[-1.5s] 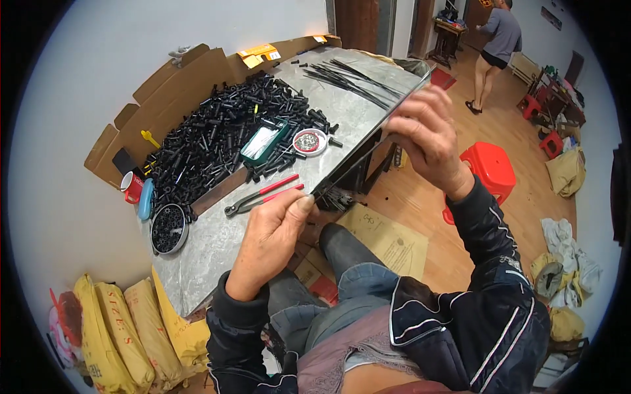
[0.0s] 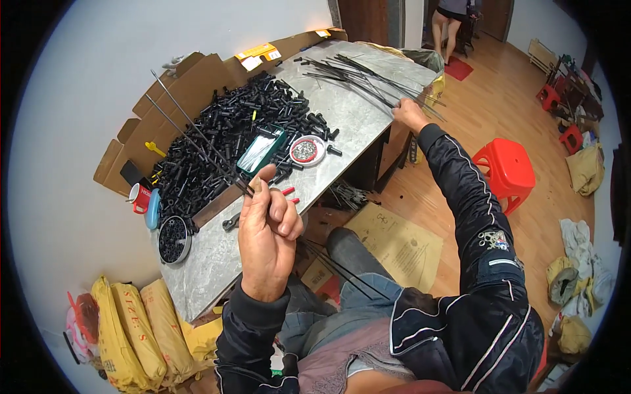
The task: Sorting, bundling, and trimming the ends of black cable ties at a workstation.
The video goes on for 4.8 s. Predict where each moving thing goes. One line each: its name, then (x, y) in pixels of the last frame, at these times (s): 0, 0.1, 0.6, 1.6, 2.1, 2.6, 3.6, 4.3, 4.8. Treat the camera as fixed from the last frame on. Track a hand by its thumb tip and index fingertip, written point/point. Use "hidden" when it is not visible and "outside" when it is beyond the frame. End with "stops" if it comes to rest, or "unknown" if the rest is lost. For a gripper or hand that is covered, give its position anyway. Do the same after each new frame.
bundle of long black ties: (254, 195) (250, 198) (267, 181) (266, 123) (247, 135) (229, 158) (200, 229) (201, 273) (221, 235)
small bunch of long black ties: (363, 88) (362, 93) (354, 103) hidden hidden hidden hidden hidden hidden
single long black tie: hidden hidden hidden (364, 143) (328, 99) (323, 117) stops
red-handled cutting pliers: (258, 208) (258, 208) (258, 208) (258, 208) (258, 208) (258, 208) (253, 215) (238, 225) (238, 225)
left hand: (255, 184)/(272, 168) (253, 188)/(271, 175) (274, 164)/(285, 154) (233, 80)/(252, 80) (234, 103)/(241, 88) (206, 122)/(221, 105) (183, 206)/(194, 189) (209, 275)/(227, 255) (235, 240)/(246, 229)
right hand: (398, 112)/(400, 110) (393, 116)/(399, 114) (352, 108)/(349, 113) (392, 131)/(392, 132) (368, 116)/(366, 120) (280, 217)/(277, 221) (268, 208)/(264, 194) (244, 255)/(216, 231) (231, 177)/(206, 168)

